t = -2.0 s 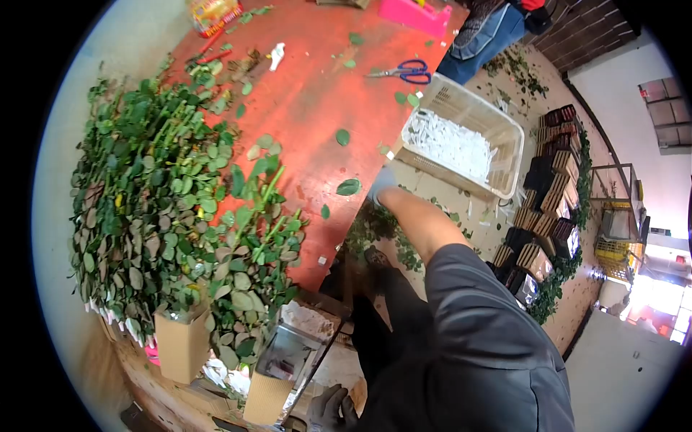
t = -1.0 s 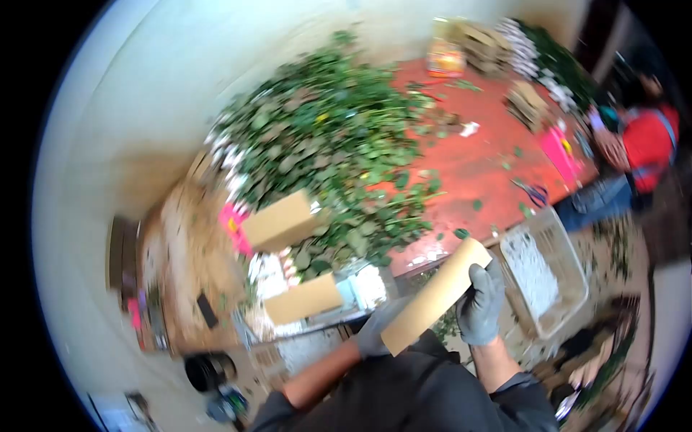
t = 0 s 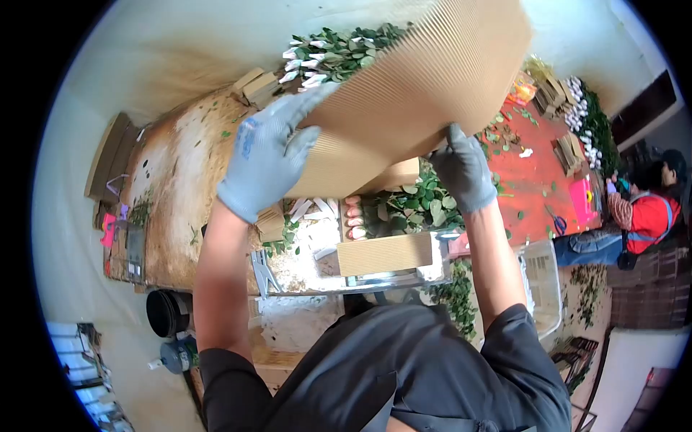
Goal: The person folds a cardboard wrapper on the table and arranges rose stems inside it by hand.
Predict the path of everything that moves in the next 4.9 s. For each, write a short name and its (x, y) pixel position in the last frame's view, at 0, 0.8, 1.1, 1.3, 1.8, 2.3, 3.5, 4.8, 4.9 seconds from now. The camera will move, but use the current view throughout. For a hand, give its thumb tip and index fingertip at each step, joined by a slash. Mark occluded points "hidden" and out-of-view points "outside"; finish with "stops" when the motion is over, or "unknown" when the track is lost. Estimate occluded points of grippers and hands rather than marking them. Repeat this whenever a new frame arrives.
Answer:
large corrugated cardboard sheet: (405, 103) (380, 128) (381, 142) (377, 144) (396, 130) (371, 140) (378, 162) (374, 203) (373, 205)
left hand: (316, 129)/(332, 83) (350, 220)/(348, 212) (353, 232)/(351, 226) (352, 233)/(350, 229) (357, 235)/(339, 240) (356, 237)/(344, 237) (390, 184)/(388, 165) (338, 228)/(332, 224) (305, 204)/(293, 202)
right hand: (450, 125)/(437, 112) (456, 90)/(450, 81) (430, 109)/(424, 103) (423, 114)/(420, 110) (428, 132)/(425, 128) (360, 209)/(350, 192) (356, 208)/(353, 209) (367, 215)/(358, 206) (367, 215)/(358, 205)

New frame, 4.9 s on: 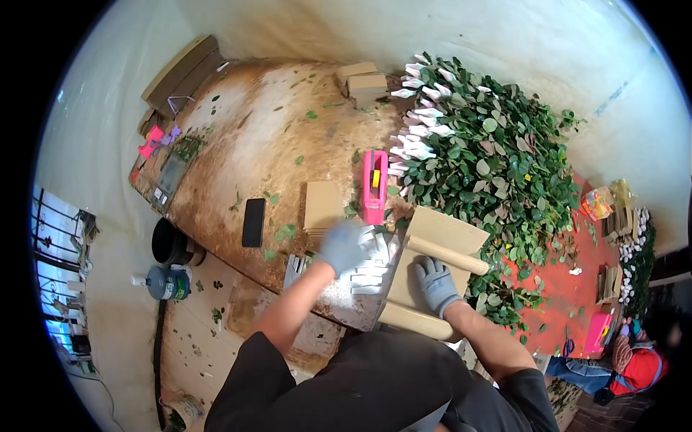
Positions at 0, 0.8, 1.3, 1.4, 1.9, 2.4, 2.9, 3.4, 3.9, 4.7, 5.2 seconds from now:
large corrugated cardboard sheet: (430, 270) (437, 266) (446, 273) (446, 273) (436, 269) (439, 266) (442, 257) (440, 264) (438, 268) (440, 267) (463, 263)
small cardboard divider: (322, 204) (405, 272) (415, 282) (418, 281) (415, 278) (416, 276) (415, 275) (413, 274) (413, 278) (418, 274) (440, 269)
outer corrugated cardboard wrapper: (416, 321) (416, 321) (416, 321) (416, 321) (429, 321) (426, 319) (441, 318) (434, 318) (426, 319) stops
left hand: (373, 248)/(360, 238) (401, 268)/(401, 258) (407, 288)/(409, 280) (407, 284)/(407, 274) (412, 326)/(413, 294) (414, 324)/(419, 300) (416, 317)/(418, 306) (409, 321)/(406, 307) (405, 318)/(407, 304) (405, 320)/(405, 308) (409, 324)/(406, 303)
right hand: (422, 279)/(418, 265) (424, 279)/(421, 267) (425, 272)/(422, 277) (427, 268)/(426, 278) (427, 265)/(430, 273) (424, 278)/(423, 259) (423, 278)/(422, 252) (424, 274)/(422, 259) (423, 278)/(420, 259) (425, 280)/(420, 261) (485, 128)/(488, 122)

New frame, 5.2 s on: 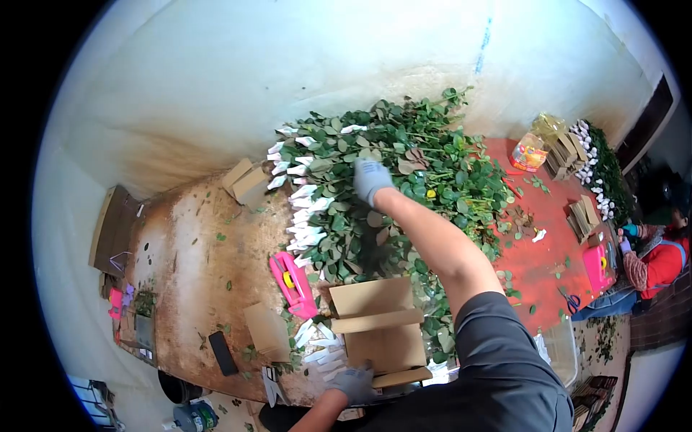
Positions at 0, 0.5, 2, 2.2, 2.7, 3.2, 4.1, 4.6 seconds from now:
outer corrugated cardboard wrapper: (398, 378) (397, 377) (389, 391) (389, 391) (400, 385) (399, 379) stops
leafy rose stem: (373, 173) (372, 191) (407, 369) (407, 369) (410, 370) (414, 361) stops
leafy rose stem: hidden hidden hidden hidden hidden hidden (376, 223) (418, 262)
white paper bud sleeve: hidden hidden (365, 371) (350, 371) hidden hidden hidden hidden
left hand: (379, 391)/(371, 372) (374, 389)/(370, 375) (356, 374)/(353, 371) (336, 370)/(332, 369) (374, 393)/(374, 375) (364, 390)/(373, 377) (365, 389)/(374, 377) (371, 390)/(373, 378)
right hand: (357, 178)/(358, 169) (366, 203)/(365, 198) (378, 367)/(368, 359) (378, 366)/(370, 360) (371, 369)/(368, 365) (356, 215)/(349, 206) (368, 229)/(366, 223) (427, 270)/(420, 260)

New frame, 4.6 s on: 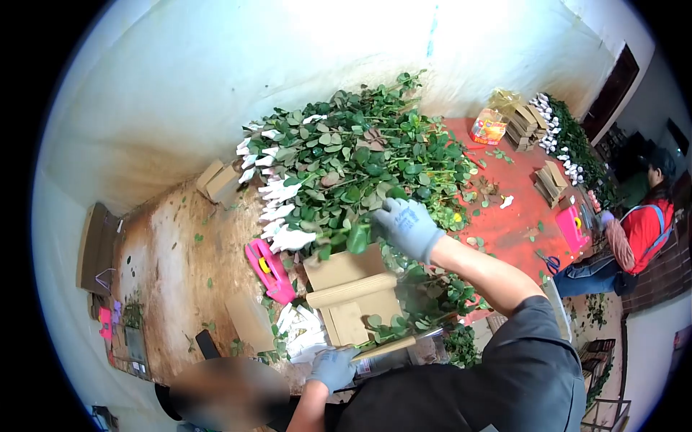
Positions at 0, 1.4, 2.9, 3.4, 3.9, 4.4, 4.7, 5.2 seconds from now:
outer corrugated cardboard wrapper: (384, 349) (374, 360) (386, 350) stops
leafy rose stem: (381, 224) (386, 330) (393, 321) (393, 321) (393, 321) hidden hidden hidden
leafy rose stem: hidden hidden hidden (337, 189) (360, 230) (386, 293) (388, 314) (384, 319)
white paper bud sleeve: (292, 239) (341, 338) hidden hidden hidden hidden hidden hidden
white paper bud sleeve: hidden hidden hidden hidden (311, 287) (321, 319) (339, 328) (336, 331)
left hand: (356, 365)/(357, 353) (337, 344)/(333, 337) (358, 365)/(355, 342) (355, 366)/(354, 341) (360, 364)/(356, 341) stops
right hand: (390, 230)/(382, 221) (358, 334)/(343, 325) (338, 319)/(321, 311) (323, 201)/(323, 197) (356, 238)/(350, 231) (389, 296)/(384, 288) (395, 316)/(389, 310) (356, 326)/(351, 321)

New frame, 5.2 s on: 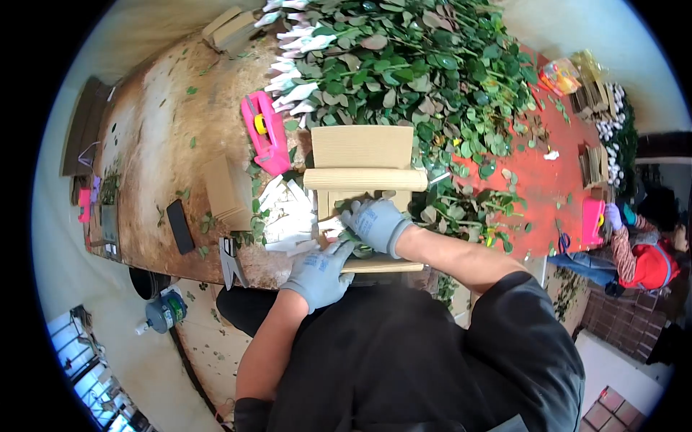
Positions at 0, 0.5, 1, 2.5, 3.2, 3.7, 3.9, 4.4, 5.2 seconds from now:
outer corrugated cardboard wrapper: (378, 266) (368, 278) stops
leafy rose stem: hidden hidden hidden (388, 57) (384, 181) (395, 216) (397, 219) (388, 212) (390, 213)
white paper bud sleeve: hidden hidden hidden hidden (231, 230) (329, 212) (324, 216) (326, 210) hidden
left hand: (350, 275)/(347, 244) (326, 231)/(321, 225) (314, 240)/(315, 221) (338, 254)/(341, 244) (334, 253)/(339, 240) (334, 252)/(340, 239) (333, 253)/(337, 243) (332, 238)/(338, 224) (338, 251)/(343, 231)
right hand: (356, 225)/(351, 217) (359, 224)/(352, 215) (361, 226)/(350, 212) (366, 70)/(367, 64) (385, 194)/(364, 174) (401, 217)/(403, 211) (357, 228)/(358, 219) (357, 219)/(347, 203) (350, 216)/(343, 202)

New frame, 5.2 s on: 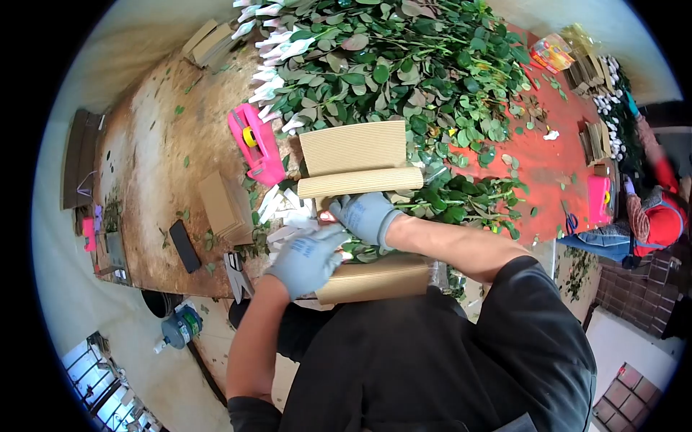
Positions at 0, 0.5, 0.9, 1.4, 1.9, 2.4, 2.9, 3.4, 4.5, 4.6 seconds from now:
leafy rose stem: hidden hidden hidden (400, 46) (406, 100) (416, 202) stops
white paper bud sleeve: hidden hidden hidden hidden (207, 139) (323, 206) (320, 207) (329, 202) (306, 209) hidden
left hand: (339, 259)/(343, 237) (337, 256)/(346, 235) (336, 258)/(343, 233) (342, 257)/(342, 234) (335, 257)/(340, 235) (336, 257)/(343, 233) (332, 257)/(341, 233) (321, 224)/(323, 203) (318, 244)/(317, 226) (345, 254)/(347, 230)
right hand: (350, 221)/(341, 207) (349, 222)/(344, 213) (326, 168)/(310, 148) (386, 53)/(386, 44) (430, 101)/(430, 82) (452, 202)/(455, 190) (346, 213)/(350, 204) (360, 208)/(359, 200) stops

